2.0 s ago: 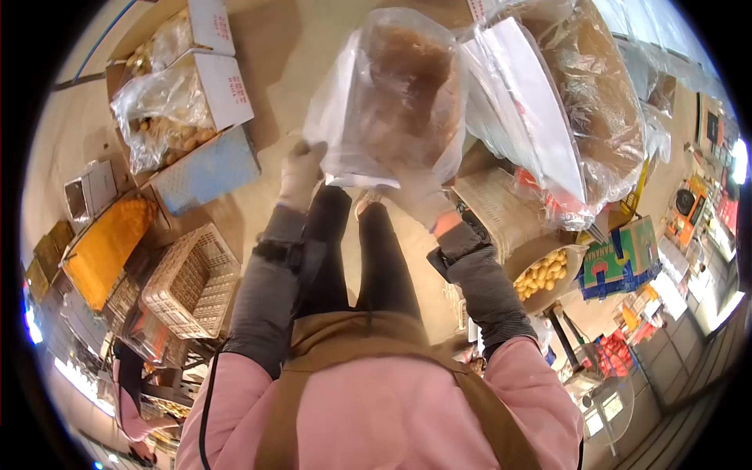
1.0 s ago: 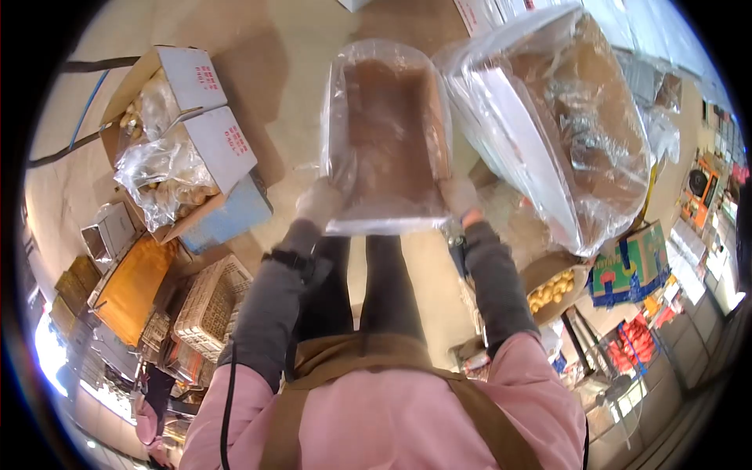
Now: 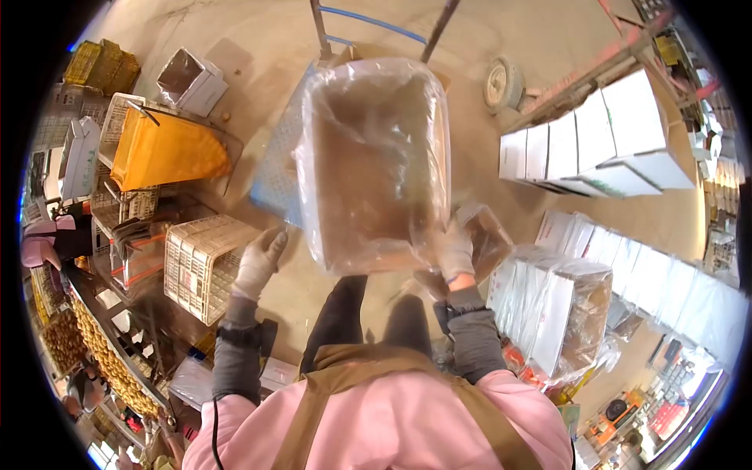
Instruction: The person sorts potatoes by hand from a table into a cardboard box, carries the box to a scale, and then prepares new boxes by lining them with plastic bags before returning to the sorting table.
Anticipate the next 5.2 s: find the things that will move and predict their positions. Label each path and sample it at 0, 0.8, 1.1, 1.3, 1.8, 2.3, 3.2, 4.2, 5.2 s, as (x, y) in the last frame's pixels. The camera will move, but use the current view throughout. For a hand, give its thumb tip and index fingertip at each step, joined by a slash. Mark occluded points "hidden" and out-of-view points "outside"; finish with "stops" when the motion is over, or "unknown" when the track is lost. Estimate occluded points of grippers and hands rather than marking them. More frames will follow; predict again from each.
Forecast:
empty plastic-lined cardboard box: (376, 167) (365, 140) (382, 183) (372, 203) (386, 151) (360, 135) (234, 411) (324, 430) (324, 430)
lined cardboard box of potatoes: hidden hidden hidden hidden hidden hidden (432, 457) (432, 457) outside
left hand: (292, 241)/(285, 232) (296, 78)/(302, 79) (307, 206)/(311, 215) (318, 253)/(331, 264) (307, 231)/(309, 221) (292, 331)/(295, 323) outside outside outside
right hand: (434, 224)/(448, 214) (455, 60)/(451, 64) (451, 200)/(444, 202) (444, 271)/(437, 273) (420, 235)/(417, 232) (396, 186)/(407, 185) (215, 420)/(211, 417) outside outside

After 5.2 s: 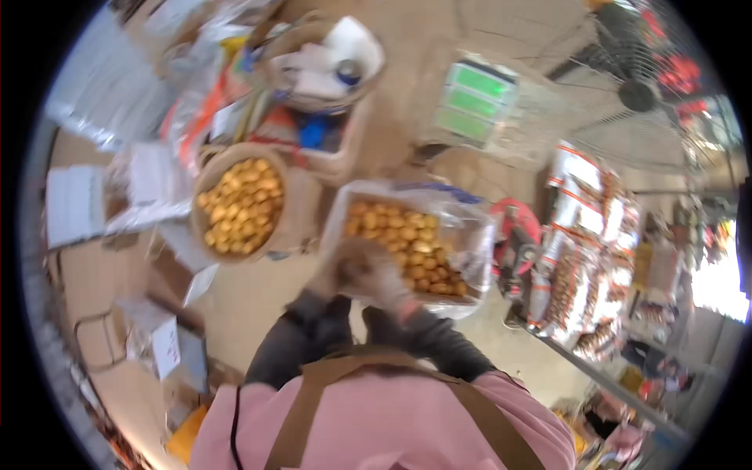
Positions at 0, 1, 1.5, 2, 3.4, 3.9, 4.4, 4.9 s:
lined cardboard box of potatoes: (409, 247) (406, 245) (410, 247) (434, 220) (175, 342) (176, 337) (187, 335) (194, 328)
left hand: (340, 246)/(354, 244) (400, 212)/(397, 213) (375, 225)/(374, 219) (368, 218)/(365, 220) (183, 367)/(189, 369) (188, 359)/(188, 361) (178, 350)/(181, 349) (252, 398)/(252, 396)
right hand: (357, 265)/(361, 242) (400, 248)/(399, 236) (420, 251)/(422, 241) (503, 232)/(499, 223) (174, 314)/(178, 305) (171, 303)/(166, 295) (195, 347)/(196, 345) (181, 305)/(181, 303)

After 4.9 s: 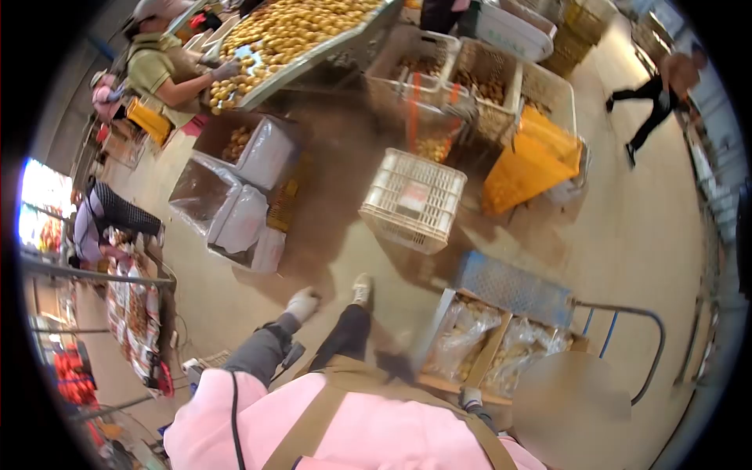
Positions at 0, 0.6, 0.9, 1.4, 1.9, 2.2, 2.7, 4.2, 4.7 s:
white plastic crate: (411, 200) (368, 191) (355, 165) (302, 82) hidden hidden hidden hidden hidden
handful of potatoes: hidden hidden hidden hidden hidden hidden hidden (297, 35) (373, 16)
left hand: (317, 300)/(321, 298) (243, 276)/(246, 278) (244, 210)/(248, 211) (253, 110)/(257, 112) (252, 67)/(257, 69) (265, 67)/(264, 68) (264, 54)/(266, 58) (285, 24)/(288, 22) (294, 28)/(294, 31)
right hand: (459, 385)/(458, 386) (332, 201)/(331, 196) (333, 164)/(338, 166) (295, 53)/(297, 55) (268, 58)/(267, 56) (261, 44)/(262, 45) (275, 29)/(272, 27) (300, 25)/(295, 34) (375, 10)/(372, 14)

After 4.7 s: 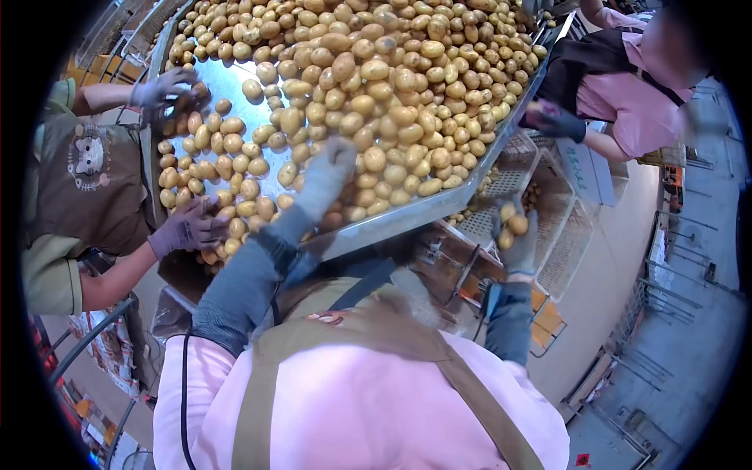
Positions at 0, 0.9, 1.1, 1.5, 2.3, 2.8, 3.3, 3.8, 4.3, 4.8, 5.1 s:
yellow potato: hidden hidden hidden (360, 196) hidden hidden (487, 192) hidden hidden hidden hidden
handful of small potatoes: hidden hidden hidden hidden hidden hidden hidden hidden (282, 211) (280, 252) (278, 243)
left hand: (358, 153)/(354, 153) (322, 166)/(323, 164) (281, 170)/(282, 167) (269, 112)/(264, 98) (259, 169)/(259, 164) (288, 169)/(286, 156) (283, 137)/(287, 113) (263, 149)/(263, 143) (271, 197)/(286, 184) (271, 224)/(292, 216) (269, 224)/(276, 211)
right hand: (521, 212)/(510, 201) (367, 112)/(364, 93) (305, 83)/(298, 67) (357, 193)/(352, 180) (297, 96)/(298, 92) (309, 155)/(307, 130) (489, 180)/(491, 166) (275, 130)/(272, 114) (315, 127)/(306, 117) (298, 146)/(292, 135) (328, 186)/(306, 192)

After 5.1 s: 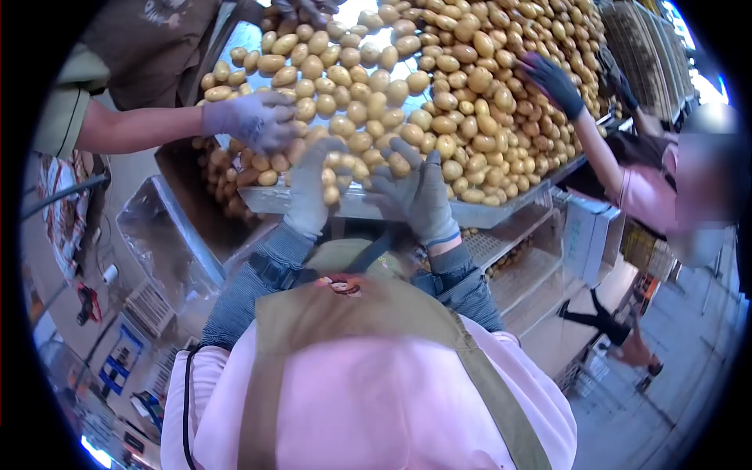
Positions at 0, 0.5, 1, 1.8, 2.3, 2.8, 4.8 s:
handful of small potatoes: (335, 179) (401, 193) hidden hidden hidden hidden hidden
left hand: (338, 155)/(348, 146) (337, 92)/(331, 72) (529, 255)/(558, 244) (340, 218)/(341, 211) (336, 146)/(334, 133) (348, 183)/(352, 169) (396, 236)/(401, 225)
right hand: (423, 151)/(388, 144) (401, 189)/(396, 166) (458, 248)/(450, 247) (490, 254)/(507, 253) (395, 77)/(398, 53) (406, 64)/(419, 41) (473, 295)/(469, 288)

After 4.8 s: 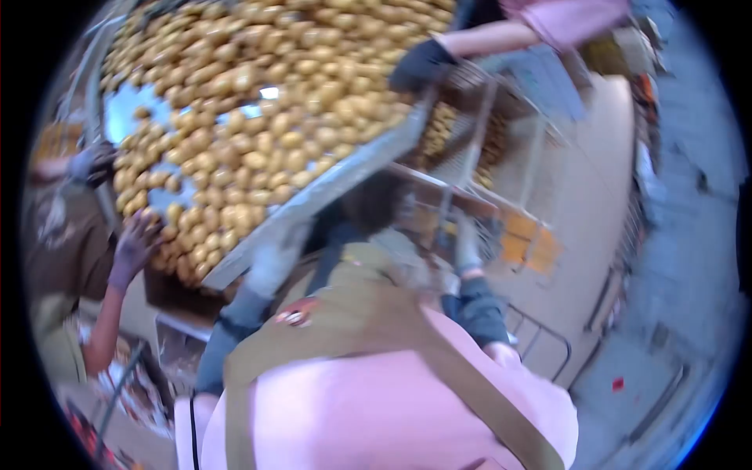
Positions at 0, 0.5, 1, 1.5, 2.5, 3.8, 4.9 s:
handful of small potatoes: hidden hidden hidden hidden hidden (307, 106) (433, 246)
left hand: (306, 229)/(307, 216) (248, 173)/(240, 155) (207, 119)/(205, 113) (241, 118)/(238, 109) (190, 115)/(190, 116) (279, 1)/outside (544, 182)/(535, 168)
right hand: (449, 216)/(443, 211) (265, 161)/(258, 123) (232, 99)/(224, 98) (269, 104)/(264, 96) (244, 124)/(246, 122) (317, 76)/(287, 88) (448, 232)/(433, 226)

